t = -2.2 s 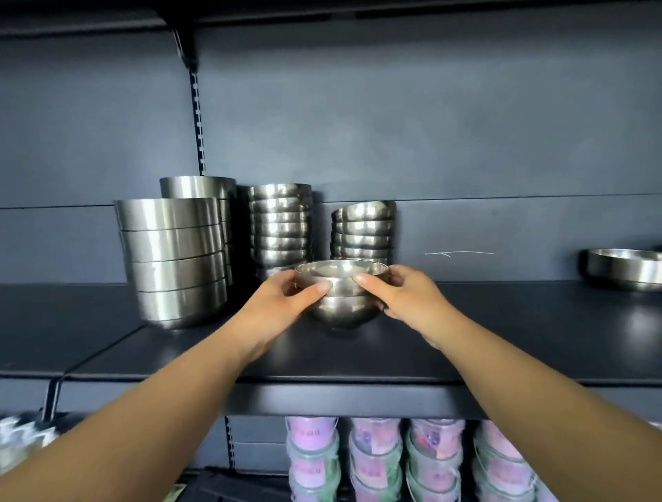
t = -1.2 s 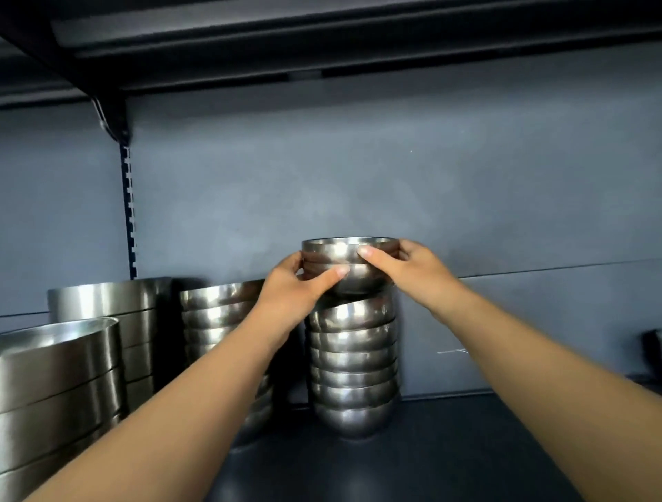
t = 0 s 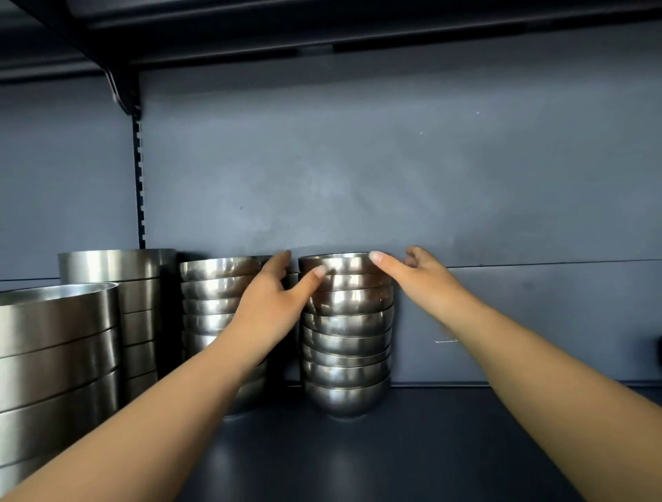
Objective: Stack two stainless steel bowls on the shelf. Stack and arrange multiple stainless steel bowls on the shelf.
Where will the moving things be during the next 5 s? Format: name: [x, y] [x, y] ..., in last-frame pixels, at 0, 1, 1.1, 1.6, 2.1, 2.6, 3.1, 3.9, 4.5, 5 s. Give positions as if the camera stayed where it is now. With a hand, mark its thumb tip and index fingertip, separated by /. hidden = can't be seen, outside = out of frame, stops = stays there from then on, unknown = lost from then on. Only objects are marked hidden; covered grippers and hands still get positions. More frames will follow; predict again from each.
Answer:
pair of nested small steel bowls: hidden outside outside outside outside outside outside outside [478, 392] [481, 390]
small rounded steel bowl: hidden outside outside outside outside outside outside outside [480, 348] [480, 348]
left hand: [322, 268]/[314, 252] outside outside outside outside outside outside outside/[645, 407] [470, 385]/[430, 337] [497, 400]/[441, 343]
right hand: [370, 249]/[394, 245] outside outside outside outside outside outside outside [501, 354]/[494, 351] [498, 345]/[493, 348]

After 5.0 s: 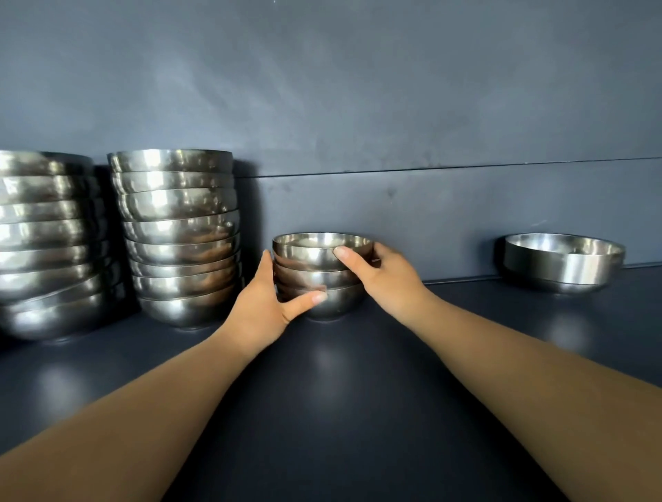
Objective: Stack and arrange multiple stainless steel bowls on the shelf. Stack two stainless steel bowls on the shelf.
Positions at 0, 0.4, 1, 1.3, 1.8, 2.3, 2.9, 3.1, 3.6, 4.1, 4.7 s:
large straight-sided steel bowl: [563, 262] [563, 262] [563, 262] [563, 262] [578, 269] [263, 216] hidden hidden outside outside outside
left hand: [326, 297]/[295, 251] [317, 296]/[297, 263] [450, 299]/[402, 286] [563, 249]/[494, 255] [589, 256]/[513, 250] unknown
right hand: [335, 247]/[341, 252] [329, 258]/[337, 252] [571, 280]/[592, 306] [611, 257]/[601, 271] [608, 253]/[588, 250] unknown

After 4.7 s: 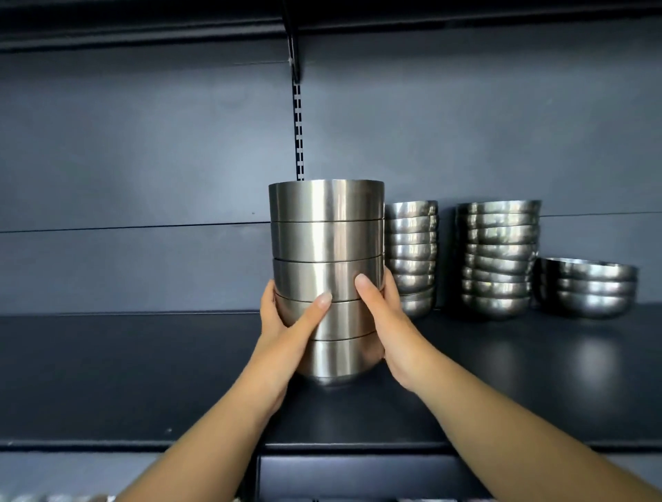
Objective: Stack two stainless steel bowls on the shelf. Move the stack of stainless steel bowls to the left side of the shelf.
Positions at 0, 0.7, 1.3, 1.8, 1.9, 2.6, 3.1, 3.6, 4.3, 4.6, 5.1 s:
large straight-sided steel bowl: [327, 202] [248, 144] hidden hidden hidden outside outside outside outside stops
stack of four large steel bowls: [329, 298] [285, 352] hidden hidden hidden outside outside outside stops
left hand: [334, 299]/[296, 264] [210, 445]/[202, 299] unknown
right hand: [353, 283]/[370, 250] [291, 379]/[358, 255] unknown

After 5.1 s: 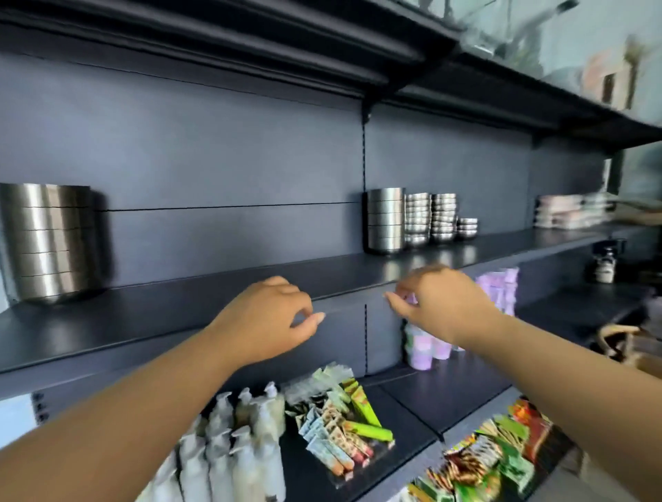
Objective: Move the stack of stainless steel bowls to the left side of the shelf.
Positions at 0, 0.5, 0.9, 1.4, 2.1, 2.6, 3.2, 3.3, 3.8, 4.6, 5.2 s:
stack of five large steel bowls: [386, 220] [386, 220] [386, 220] [386, 220] [381, 223] [383, 224] [375, 217] [361, 224] [255, 249] [160, 249] [156, 249]
left hand: [324, 306]/[314, 307] [457, 284]/[441, 290] [440, 242]/[430, 251] [404, 230]/[395, 236] [406, 216]/[374, 219] [414, 216]/[379, 219] [415, 206]/[377, 205] [402, 212]/[359, 209] [306, 231]/[239, 233] [170, 235]/[127, 236] [151, 239]/[117, 236]
right hand: [379, 283]/[392, 287] [532, 278]/[537, 284] [492, 229]/[506, 240] [435, 229]/[440, 240] [406, 217]/[402, 221] [407, 218]/[403, 221] [410, 208]/[405, 207] [398, 214]/[394, 212] [299, 233]/[296, 227] [185, 236]/[199, 229] [173, 234]/[192, 226]

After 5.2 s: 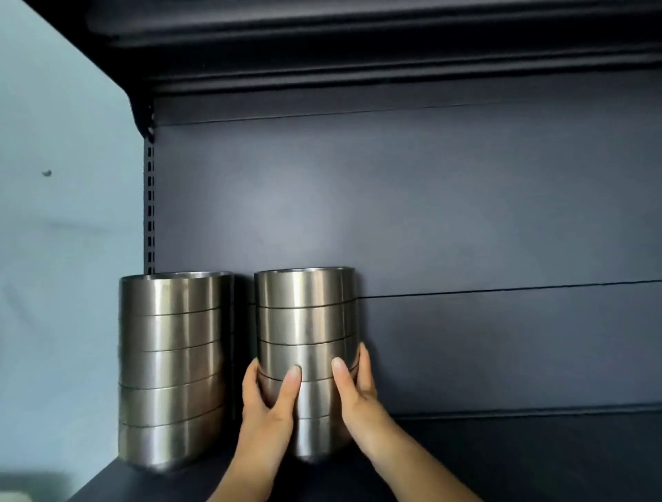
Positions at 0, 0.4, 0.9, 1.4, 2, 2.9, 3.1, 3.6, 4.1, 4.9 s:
stack of five large steel bowls: [307, 362] [301, 351] [300, 340] [299, 343] [299, 343] hidden hidden hidden hidden hidden
left hand: [294, 367]/[254, 351] [284, 366]/[244, 352] [276, 367]/[238, 361] [288, 458]/[278, 406] unknown
right hand: [328, 357]/[358, 335] [321, 358]/[351, 338] [317, 364]/[346, 342] [435, 478]/[451, 483] unknown

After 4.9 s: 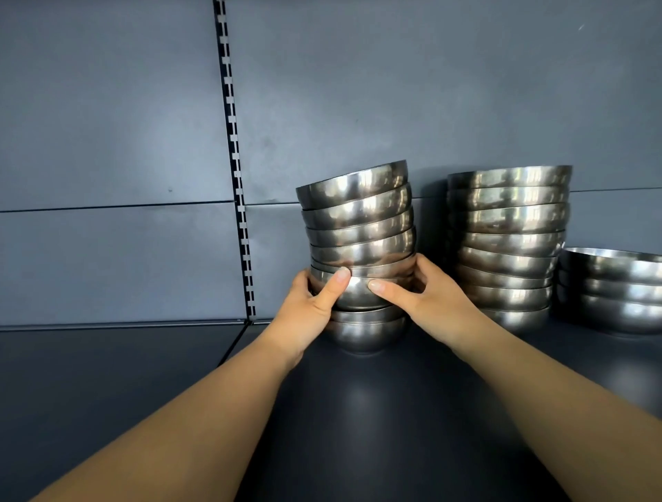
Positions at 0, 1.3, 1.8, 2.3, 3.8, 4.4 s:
left hand: [349, 272]/[339, 265] [355, 275]/[350, 279] [359, 269]/[351, 261] [357, 233]/[349, 230] [381, 273]/[356, 234] [373, 276]/[353, 236]
right hand: [369, 286]/[377, 265] [371, 288]/[388, 240] [377, 263]/[388, 240] [388, 241]/[386, 236] [384, 252]/[383, 255] [386, 244]/[384, 250]

